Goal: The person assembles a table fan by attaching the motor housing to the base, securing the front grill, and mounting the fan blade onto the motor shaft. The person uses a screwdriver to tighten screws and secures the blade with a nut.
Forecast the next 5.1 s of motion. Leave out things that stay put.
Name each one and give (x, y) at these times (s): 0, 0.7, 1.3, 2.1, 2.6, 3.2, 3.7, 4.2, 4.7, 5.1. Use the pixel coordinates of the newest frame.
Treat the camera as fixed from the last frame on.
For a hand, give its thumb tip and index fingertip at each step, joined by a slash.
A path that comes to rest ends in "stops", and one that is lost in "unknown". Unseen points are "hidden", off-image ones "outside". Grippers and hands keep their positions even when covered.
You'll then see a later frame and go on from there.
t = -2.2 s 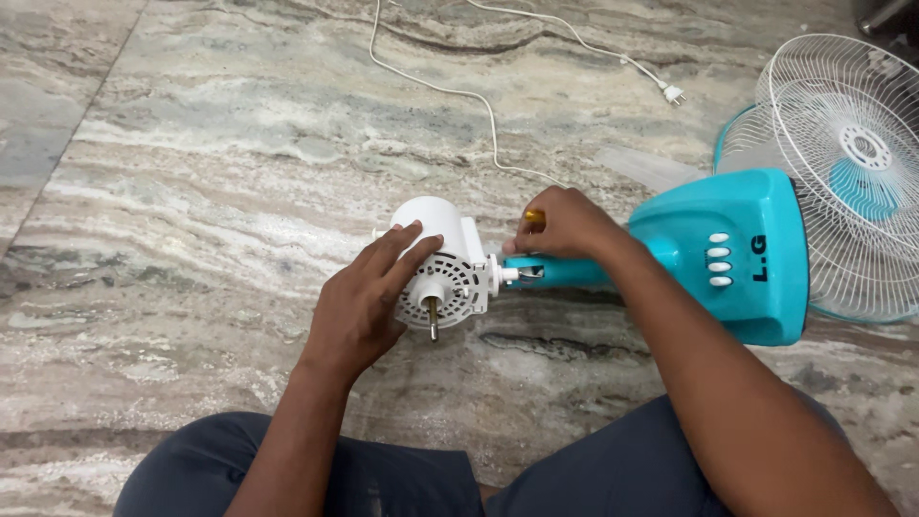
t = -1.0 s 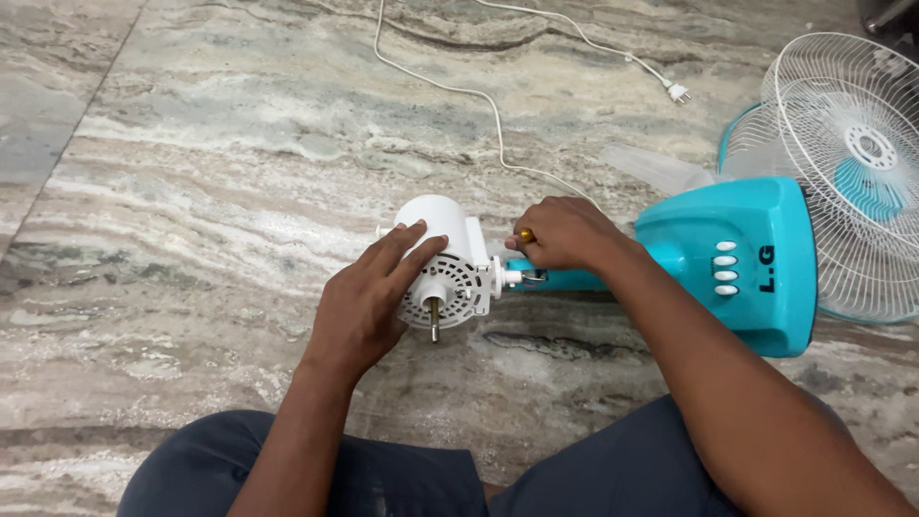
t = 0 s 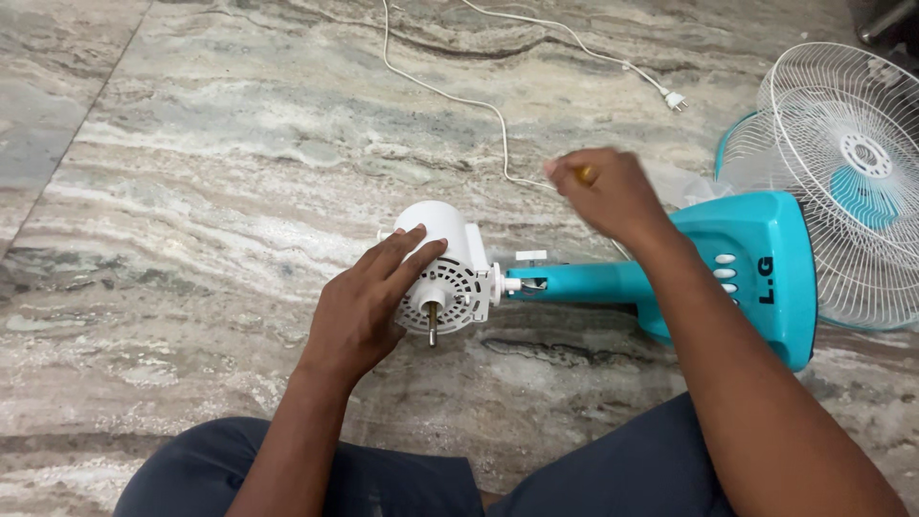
teal table fan body with white motor: (625, 283) (635, 270) (634, 257) (633, 257) (631, 255) (634, 262) (649, 267) (683, 270) (655, 268) (627, 258)
yellow-handled screwdriver: (586, 175) (561, 242) (559, 224) (555, 224) (581, 233) (573, 215) (591, 258) (604, 276) (671, 258) (679, 258)
left hand: (398, 306)/(439, 243) (421, 325)/(429, 231) (443, 334)/(420, 234) (442, 342)/(415, 235) (449, 359)/(408, 222) (408, 274)/(399, 228) (395, 261)/(392, 239) (482, 258)/(474, 251) (586, 301)/(590, 277) (593, 306)/(599, 250)
right hand: (548, 168)/(555, 174) (533, 284)/(522, 237) (575, 292)/(562, 268) (574, 295)/(559, 264) (571, 298)/(546, 220) (546, 212)/(520, 190) (549, 256)/(544, 266) (564, 277)/(543, 254) (639, 245)/(602, 225) (656, 246)/(612, 240)

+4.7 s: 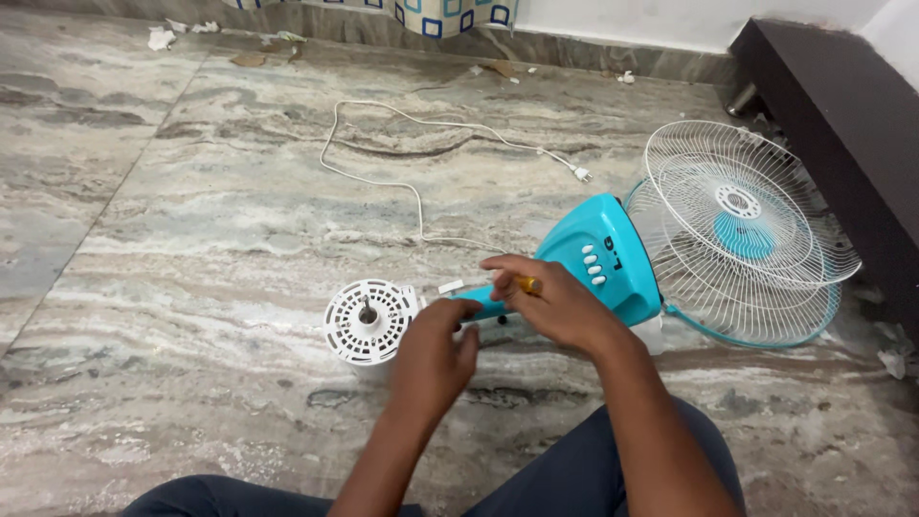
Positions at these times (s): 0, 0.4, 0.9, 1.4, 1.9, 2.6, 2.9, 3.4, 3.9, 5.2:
teal table fan body with white motor: (517, 293) (517, 294) (513, 300) (507, 298) (501, 300) (493, 301) (495, 302) (494, 303) (519, 302) (519, 302)
white wire fan grill: (741, 203) (741, 203) (741, 203) (741, 203) (741, 203) (721, 218) (729, 211) (696, 141) (623, 71) (355, 267)
yellow-handled screwdriver: (527, 284) (539, 285) (564, 268) (713, 233) (746, 276) (704, 272) (729, 261) (760, 225) (734, 211) hidden
left hand: (475, 327)/(474, 307) (500, 338)/(497, 290) (507, 319)/(491, 304) (566, 301)/(545, 278) (519, 312)/(526, 300) (513, 308)/(523, 285) (516, 307)/(524, 285) (517, 308)/(526, 286) (519, 267)/(506, 250) (143, 400)/(204, 319)
right hand: (492, 274)/(482, 267) (508, 274)/(498, 279) (536, 272)/(527, 282) (672, 215)/(658, 214) (728, 266)/(733, 263) (667, 261)/(703, 274) (689, 244)/(712, 272) (724, 194)/(740, 228) (673, 198)/(707, 209) (536, 232)/(532, 246)

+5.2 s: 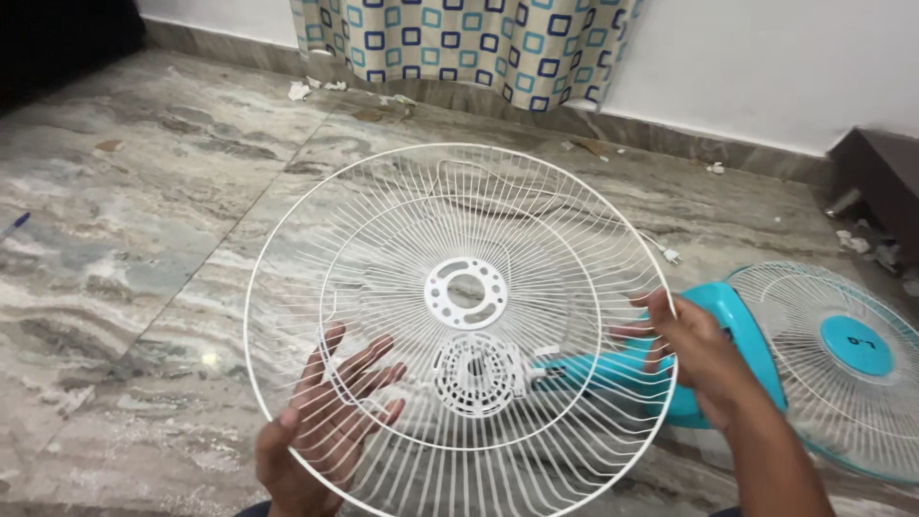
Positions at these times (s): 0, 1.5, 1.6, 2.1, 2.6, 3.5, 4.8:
white wire fan grill: (464, 302) (473, 342) (471, 345) (466, 353) stops
yellow-handled screwdriver: hidden hidden hidden hidden hidden (659, 311) (606, 304)
left hand: (304, 393)/(335, 329) (293, 360)/(321, 355) (294, 363)/(321, 360) (295, 386)/(320, 374) (296, 379)/(318, 375) (303, 357)/(256, 337) (362, 332)/(334, 300)
right hand: (653, 291)/(638, 304) (638, 292)/(620, 320) (634, 297)/(618, 322) (625, 310)/(614, 331) (620, 314)/(615, 331) (626, 300)/(639, 304) (580, 309)/(594, 299)

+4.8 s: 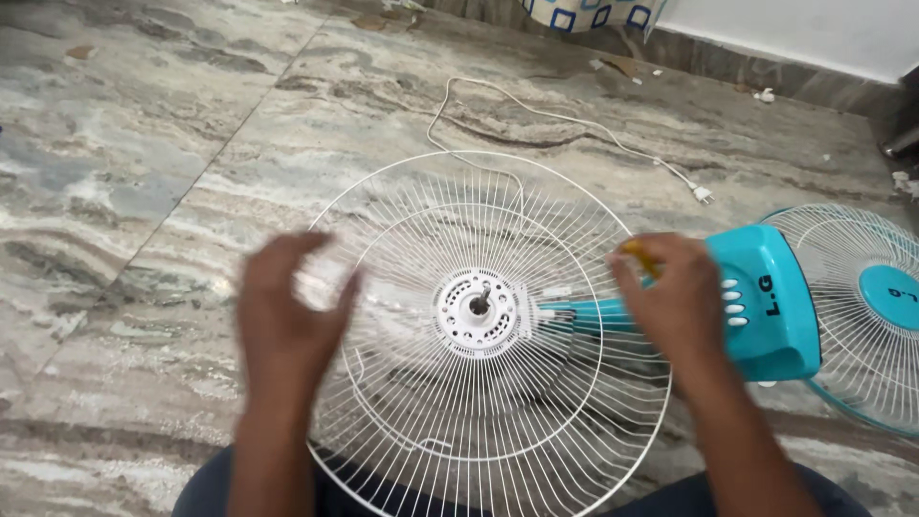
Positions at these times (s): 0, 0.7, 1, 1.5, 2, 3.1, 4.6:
white wire fan grill: (477, 310) (484, 298) (489, 282) (496, 340) (503, 362) (500, 292) (511, 293)
yellow-handled screwdriver: (640, 257) (698, 272) (727, 271) (719, 272) (712, 272) (719, 275) (729, 293)
left hand: (362, 281)/(330, 244) (294, 295)/(293, 280) (321, 332)/(266, 246) (269, 339)/(290, 254) (276, 330)/(303, 261) (283, 311)/(335, 272) (247, 281)/(329, 329)
right hand: (609, 262)/(627, 250) (665, 271)/(666, 276) (681, 264)/(682, 266) (718, 234)/(687, 261) (683, 242)/(653, 262) (748, 208)/(666, 231) (721, 229)/(678, 248)

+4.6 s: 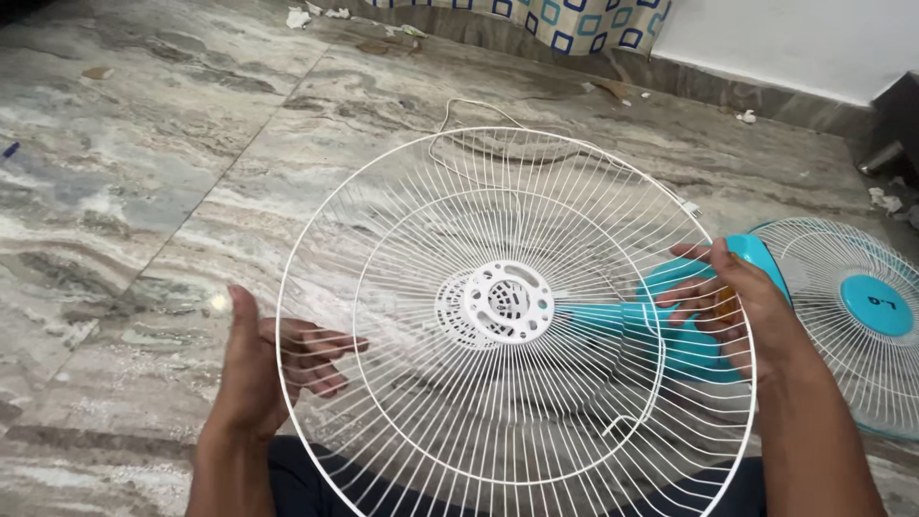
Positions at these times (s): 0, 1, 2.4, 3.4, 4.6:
white wire fan grill: (510, 302) (503, 301) (483, 311) stops
yellow-handled screwdriver: (725, 302) (705, 274) (671, 264) (662, 258) (680, 258)
left hand: (245, 289)/(326, 338) (273, 292)/(319, 292) (293, 312)/(322, 325) (292, 315)/(320, 327) (304, 293)/(306, 281)
right hand: (717, 238)/(674, 257) (709, 206)/(674, 231) (640, 253)/(634, 263) (629, 250)/(625, 260) (644, 258)/(646, 272)

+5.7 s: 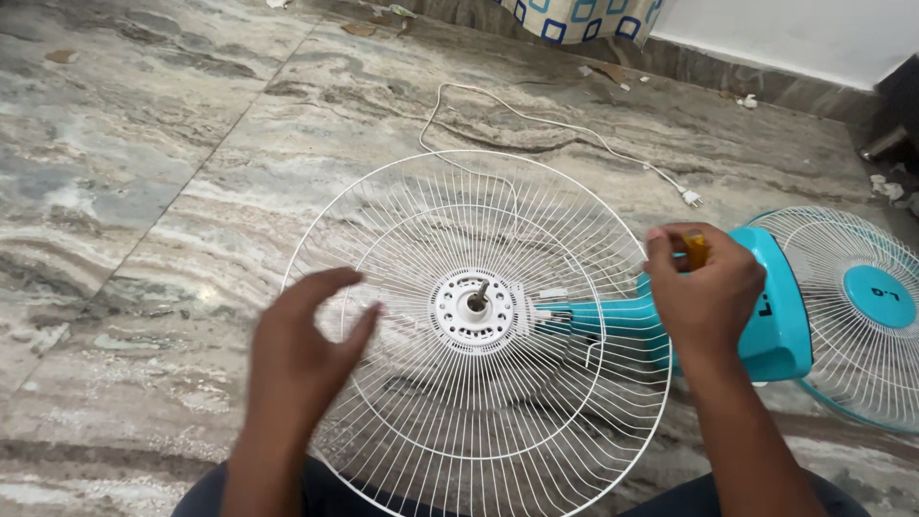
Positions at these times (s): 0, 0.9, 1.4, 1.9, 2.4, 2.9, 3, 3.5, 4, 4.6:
white wire fan grill: (474, 307) (477, 306) (479, 305) (493, 310) stops
yellow-handled screwdriver: (695, 251) (536, 331) (538, 326) (564, 318) (654, 312) (813, 295) (840, 294) (832, 339) (770, 336) (744, 338)
white plastic lock nut: hidden hidden hidden hidden (792, 374) (792, 374) (792, 374) (792, 374) (760, 364) hidden
left hand: (378, 317)/(354, 282) (469, 373)/(440, 303) (468, 358)/(440, 300) (478, 327)/(455, 294) (571, 309)/(550, 288) (714, 309)/(716, 294) (744, 321)/(746, 299) (762, 357)/(758, 322) (749, 350)/(745, 319) (764, 353)/(758, 302)
right hand: (649, 231)/(652, 234) (517, 348)/(523, 323) (522, 341)/(523, 317) (539, 319)/(543, 300) (645, 269)/(602, 287) (816, 242)/(749, 255) (850, 246)/(789, 244) (813, 329)/(791, 328) (737, 341)/(736, 348) (721, 342)/(721, 337)

